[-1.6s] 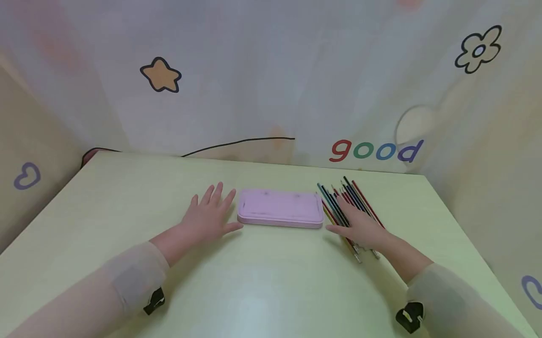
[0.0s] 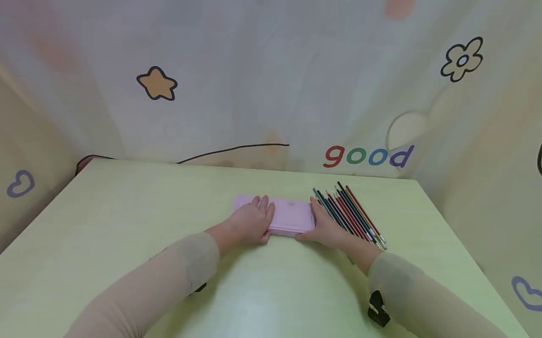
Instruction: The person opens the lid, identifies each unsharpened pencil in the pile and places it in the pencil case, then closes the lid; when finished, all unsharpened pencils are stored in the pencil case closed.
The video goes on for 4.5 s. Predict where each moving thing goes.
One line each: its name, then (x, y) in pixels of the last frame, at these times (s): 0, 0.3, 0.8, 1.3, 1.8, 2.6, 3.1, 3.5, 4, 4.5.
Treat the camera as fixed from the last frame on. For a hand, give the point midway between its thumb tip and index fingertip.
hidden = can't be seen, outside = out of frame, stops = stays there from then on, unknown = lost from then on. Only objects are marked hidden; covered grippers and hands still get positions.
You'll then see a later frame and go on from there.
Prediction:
pink pencil case: (274, 216) (274, 217) (275, 217) (276, 218) (276, 213) (275, 205) stops
left hand: (275, 214) (276, 216) (269, 216) (247, 199) (241, 185) (241, 180) (250, 191) (251, 209) (251, 212) unknown

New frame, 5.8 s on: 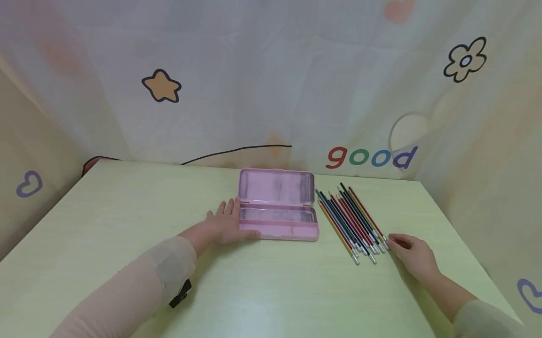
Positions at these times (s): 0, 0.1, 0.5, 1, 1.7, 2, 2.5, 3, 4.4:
red unsharpened pencil: (368, 217) (368, 217) (370, 215) (371, 213) (384, 209) (382, 208) (360, 204) (339, 207) (285, 214)
right hand: (382, 234) (382, 234) (383, 236) (389, 235) (410, 222) (408, 220) (392, 215) (371, 213) (322, 208)

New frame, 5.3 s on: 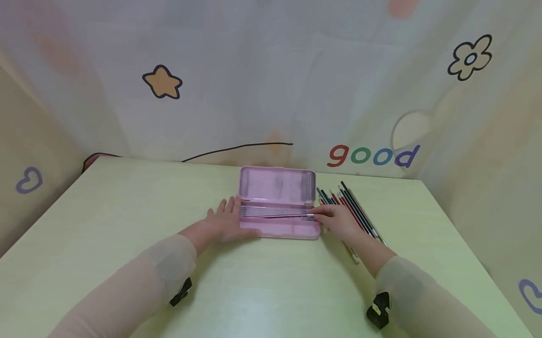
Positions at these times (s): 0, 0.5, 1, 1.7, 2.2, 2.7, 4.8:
right hand: (312, 211) (314, 211) (330, 209) (356, 213) (373, 220) (383, 234) unknown

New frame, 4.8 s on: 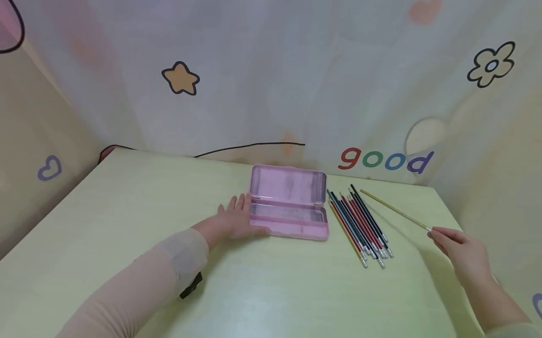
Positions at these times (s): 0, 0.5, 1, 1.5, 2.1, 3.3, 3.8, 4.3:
yellow unsharpened pencil: hidden (372, 206) (347, 208) (316, 211) (292, 213) (288, 213) stops

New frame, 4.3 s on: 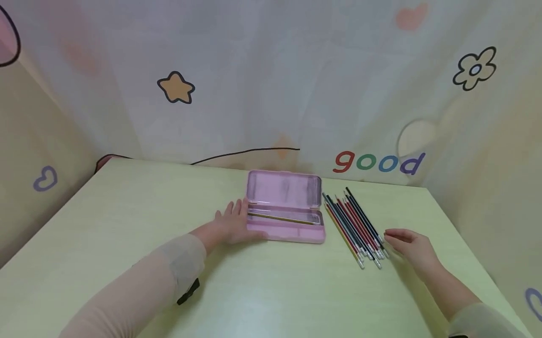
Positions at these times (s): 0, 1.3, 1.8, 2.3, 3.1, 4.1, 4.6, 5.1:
dark green unsharpened pencil: (366, 216) (366, 216) (377, 221) (376, 219) (374, 215) (333, 220) (323, 223) (314, 222)
right hand: (380, 229) (381, 236) (397, 242) unknown

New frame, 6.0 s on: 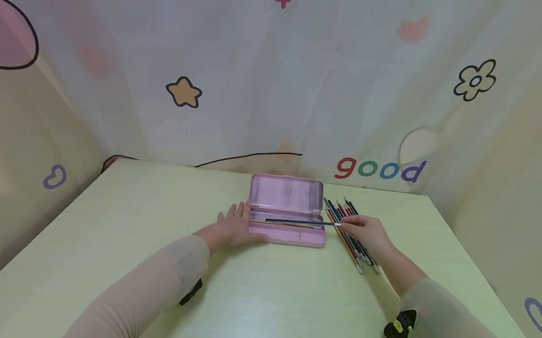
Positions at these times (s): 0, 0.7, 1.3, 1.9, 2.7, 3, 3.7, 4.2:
dark green unsharpened pencil: (304, 222) (286, 220) stops
right hand: (338, 218) (321, 216) (328, 214) (358, 223) (381, 239) (383, 245) (383, 250) (388, 245)

